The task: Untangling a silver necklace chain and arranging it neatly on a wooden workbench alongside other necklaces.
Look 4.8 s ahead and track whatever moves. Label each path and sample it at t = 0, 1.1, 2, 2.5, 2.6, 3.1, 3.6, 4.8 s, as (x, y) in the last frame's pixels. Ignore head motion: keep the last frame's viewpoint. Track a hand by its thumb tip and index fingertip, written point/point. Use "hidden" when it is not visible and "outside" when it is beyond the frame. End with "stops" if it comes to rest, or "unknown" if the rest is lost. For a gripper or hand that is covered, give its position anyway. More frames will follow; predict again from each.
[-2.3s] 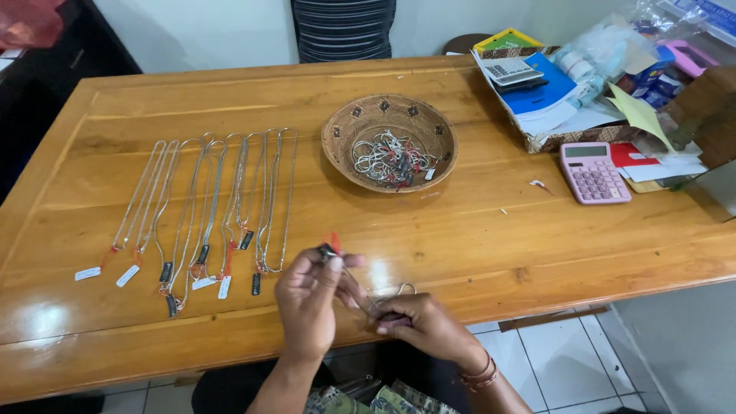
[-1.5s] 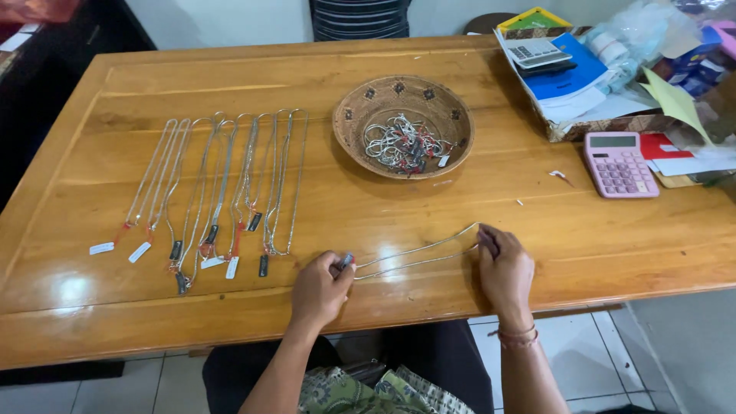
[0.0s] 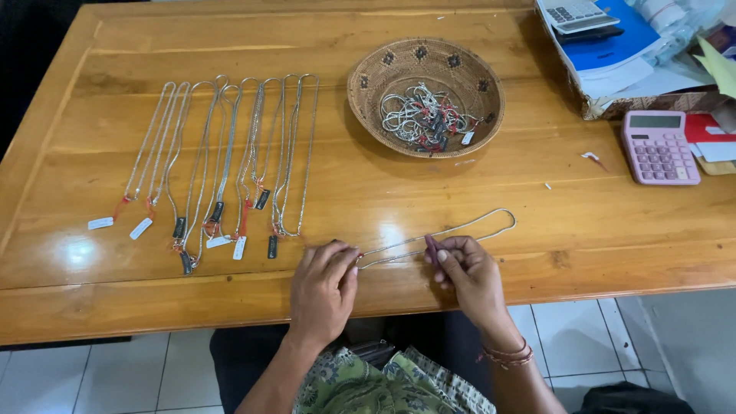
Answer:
small maroon polishing cloth: (435, 251) (401, 273) (438, 248) (413, 255) (408, 256) (381, 264) (384, 266) (450, 251)
left hand: (356, 266)/(357, 248) (397, 282)/(405, 275) (366, 271)/(368, 260) (343, 261)/(342, 251) (339, 263)/(336, 255) (331, 253)/(336, 250) (322, 254)/(325, 253) (353, 279)/(359, 266)
right hand: (440, 253)/(438, 251) (406, 284)/(400, 271) (433, 256)/(442, 254) (392, 265)/(380, 255) (364, 270)/(366, 256) (370, 263)/(371, 258) (372, 263)/(370, 260) (438, 249)/(440, 241)

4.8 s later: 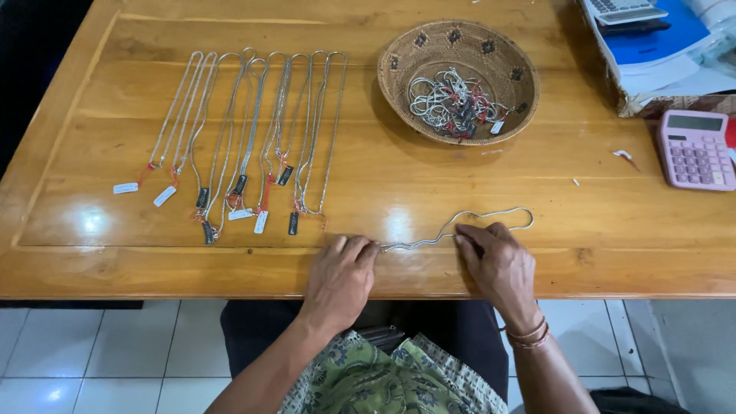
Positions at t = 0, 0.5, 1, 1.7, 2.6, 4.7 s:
silver chain necklace with tags: (443, 236) (443, 236) (451, 230) (450, 229) (452, 230) (429, 230)
small maroon polishing cloth: (470, 243) (493, 231) (396, 245) (398, 247) (401, 242) (445, 219)
left hand: (370, 263)/(377, 251) (381, 272)/(379, 248) (392, 263)/(381, 251) (387, 260)/(380, 260) stops
right hand: (458, 240)/(460, 231) (500, 234)/(496, 205) (401, 246)/(399, 239) (401, 254)/(401, 247) (408, 248)/(409, 249) (554, 339)/(532, 287)

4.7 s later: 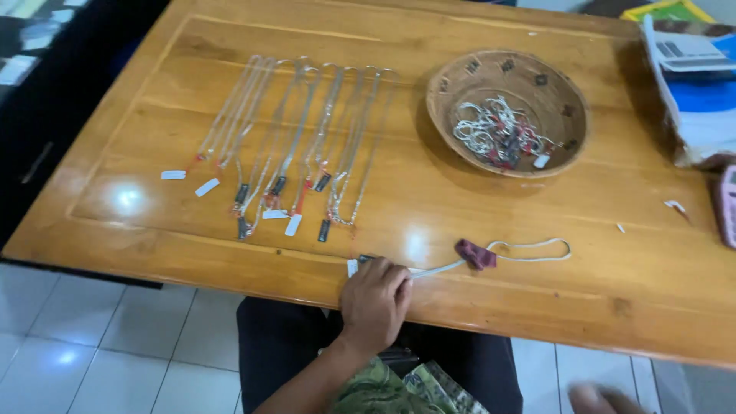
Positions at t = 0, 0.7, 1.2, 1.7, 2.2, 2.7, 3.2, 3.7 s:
silver chain necklace with tags: (458, 262) (481, 260) (485, 265) (481, 269) (487, 269) (469, 275) stops
small maroon polishing cloth: (476, 254) (439, 268) (428, 268) (419, 275) (436, 274) (470, 271) (488, 265) (503, 260)
right hand: (582, 404)/(565, 343) (440, 277)/(437, 267) (429, 279)/(427, 274) (426, 279)/(426, 281) (447, 277)/(442, 273) (482, 276)/(475, 270) (503, 270)/(498, 266) (510, 268)/(502, 263)

